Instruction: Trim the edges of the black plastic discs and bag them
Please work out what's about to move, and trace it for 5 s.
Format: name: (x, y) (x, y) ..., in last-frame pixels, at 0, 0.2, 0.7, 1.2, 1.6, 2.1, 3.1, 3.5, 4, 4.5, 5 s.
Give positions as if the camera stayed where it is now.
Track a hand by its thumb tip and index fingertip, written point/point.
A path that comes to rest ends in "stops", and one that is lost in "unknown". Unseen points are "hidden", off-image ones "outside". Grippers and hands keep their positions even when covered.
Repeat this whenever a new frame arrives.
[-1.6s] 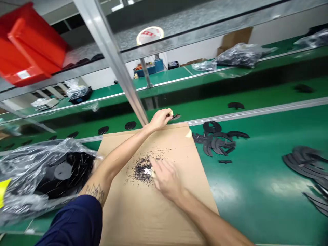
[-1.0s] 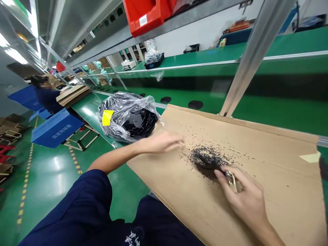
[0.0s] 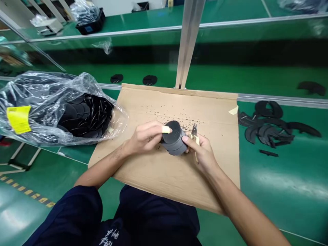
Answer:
cutters with yellow taped handles: (195, 139) (195, 137) (190, 141) (188, 142) (187, 144) (187, 147) (183, 151) (185, 148) (183, 142) (178, 141) (177, 142)
curved black plastic piece: (176, 145) (176, 142) (171, 140) (170, 140) (169, 139) (165, 139) (164, 143) (164, 140) (158, 135) stops
black plastic disc: (172, 131) (170, 137) (169, 138) (169, 139) (168, 139) (166, 140) (165, 145) (165, 142) (159, 137) stops
left hand: (160, 133)/(171, 131) (169, 136)/(169, 132) (171, 135)/(171, 129) (171, 135)/(172, 134) (170, 136)/(170, 137) (171, 145)/(173, 134) (168, 148)/(170, 141) (169, 144)/(171, 134) (168, 141)/(167, 134) (167, 141)/(167, 134) (166, 142)/(167, 137)
right hand: (181, 134)/(185, 138) (181, 134)/(184, 138) (176, 136)/(180, 139) (175, 137)/(178, 140) (174, 139)/(176, 139) (176, 143)/(175, 141) (174, 147)/(172, 146) (173, 145)/(174, 144) (174, 147)/(180, 130) (174, 145)/(173, 130) (176, 145)/(171, 133)

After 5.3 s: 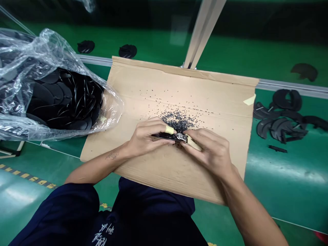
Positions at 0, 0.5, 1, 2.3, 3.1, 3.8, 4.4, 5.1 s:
cutters with yellow taped handles: (186, 140) (191, 133) (179, 144) (191, 139) (190, 140) (193, 136) (194, 133) (185, 138)
curved black plastic piece: (167, 136) (165, 129) (171, 131) (175, 142) (176, 144) (172, 133) (162, 41) (153, 55)
black plastic disc: (166, 136) (164, 129) (171, 131) (174, 142) (175, 144) (172, 133) (162, 41) (153, 55)
left hand: (177, 143)/(176, 134) (173, 129)/(174, 120) (171, 132)/(175, 126) (170, 135)/(180, 132) (174, 140)/(183, 135) (177, 139)/(178, 132) (173, 37)/(166, 36) (285, 76)/(274, 82)
right hand: (183, 142)/(181, 132) (186, 135)/(187, 124) (179, 145)/(178, 137) (190, 137)/(187, 128) (190, 141)/(186, 129) (192, 134)/(190, 127) (195, 133)/(195, 126) (185, 143)/(189, 135)

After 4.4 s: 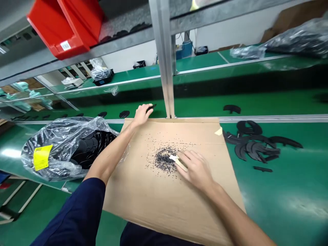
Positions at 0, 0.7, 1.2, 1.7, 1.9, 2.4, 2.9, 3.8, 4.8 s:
cutters with yellow taped handles: (176, 161) (173, 167) (173, 163) (194, 149) (186, 152) (184, 153) (183, 155) (185, 157) (179, 164)
curved black plastic piece: (151, 107) (147, 114) stops
black plastic disc: (151, 107) (147, 114) stops
curved black plastic piece: (232, 109) (232, 109) (223, 109) (180, 155) (177, 161) (175, 162) (172, 168) (172, 165) (166, 168)
black plastic disc: hidden hidden hidden hidden hidden (121, 139) (163, 156) (167, 162) (163, 166)
left hand: (154, 108)/(151, 107) (221, 117)/(219, 121) (220, 110)/(222, 112) (171, 144)/(174, 147) (136, 142)/(136, 144) (115, 135)/(114, 137) (158, 163)/(162, 163) (160, 164)/(162, 152) (163, 164)/(165, 162)
right hand: (177, 160)/(176, 155) (174, 172)/(176, 163) (174, 166)/(176, 160) (178, 149)/(185, 145) (171, 154)/(177, 150) (170, 155)/(178, 152) (170, 158)/(176, 156) (171, 158)/(178, 157) (167, 164)/(171, 160)

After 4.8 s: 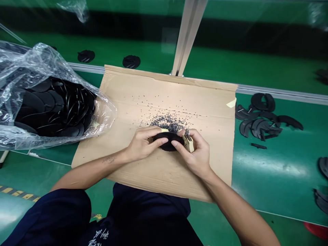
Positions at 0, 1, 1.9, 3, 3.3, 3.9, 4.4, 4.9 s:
cutters with yellow taped handles: (189, 141) (183, 147) (184, 145) (178, 141) (178, 142) (179, 137) (184, 138) (191, 145)
curved black plastic piece: (169, 141) (163, 143) (161, 141) (157, 140) (157, 141) (159, 140) (155, 133) (166, 140)
black plastic disc: (167, 141) (162, 143) (160, 141) (156, 140) (157, 141) (158, 140) (155, 133) (165, 140)
left hand: (168, 139)/(169, 136) (166, 146)/(169, 137) (166, 142)/(167, 138) (163, 144)/(168, 135) (164, 144)/(169, 135) (164, 140)/(169, 130) (162, 135)/(163, 128) (161, 138)/(169, 133)
right hand: (173, 139)/(178, 135) (173, 142)/(171, 143) (170, 143)/(172, 140) (175, 139)/(170, 133) (177, 137)/(174, 132) (182, 132)/(178, 130) (175, 136)/(174, 131) (177, 141)/(176, 139)

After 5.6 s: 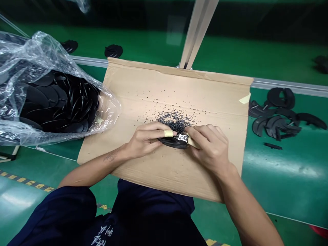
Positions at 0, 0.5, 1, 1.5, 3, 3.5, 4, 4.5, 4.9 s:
cutters with yellow taped handles: (187, 140) (187, 141) (192, 137) (192, 128) hidden hidden hidden (194, 138) (189, 134)
curved black plastic piece: (173, 142) (173, 142) (173, 141) (165, 122) (149, 51) stops
black plastic disc: (172, 142) (172, 142) (173, 141) (163, 122) (149, 51) stops
curved black plastic piece: hidden hidden hidden hidden hidden hidden hidden (184, 140) (173, 140)
black plastic disc: hidden hidden hidden hidden hidden hidden (75, 87) (177, 133) (168, 129)
left hand: (168, 138)/(179, 133) (170, 143)/(180, 135) (170, 142)/(180, 135) (152, 109)/(166, 116) (145, 143)/(153, 145) (78, 99)/(76, 103) (61, 85)/(69, 90) (180, 145)/(181, 134) (171, 127)/(174, 117)
right hand: (190, 132)/(184, 129) (192, 132)/(185, 130) (194, 133)/(185, 128) (195, 129)/(190, 123) unknown

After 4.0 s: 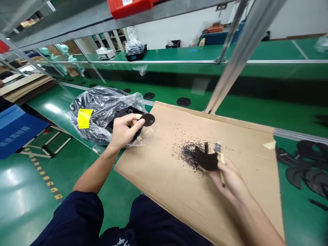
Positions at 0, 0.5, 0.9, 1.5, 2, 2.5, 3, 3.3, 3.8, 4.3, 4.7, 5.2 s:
cutters with yellow taped handles: hidden (216, 169) (212, 165) (211, 164) (211, 165) (211, 167) (211, 172) (210, 172) (215, 170) (208, 166) (207, 168) (205, 164)
curved black plastic piece: hidden (208, 168) (198, 167) (194, 159) (194, 160) (194, 159) (194, 161) (194, 162) (195, 160) (191, 158) stops
black plastic disc: (147, 120) (202, 161) (194, 157) (191, 156) (191, 158) (192, 158) (192, 160) (193, 162) (194, 160) (190, 158) stops
left hand: (143, 118)/(142, 120) (205, 170)/(206, 162) (197, 155)/(199, 149) (194, 152)/(195, 146) (195, 155)/(196, 149) (197, 157)/(199, 149) (200, 165)/(202, 157) (199, 165)/(201, 158) (199, 164)/(200, 156) (196, 163)/(200, 157) (196, 166)/(201, 160) (197, 163)/(200, 157)

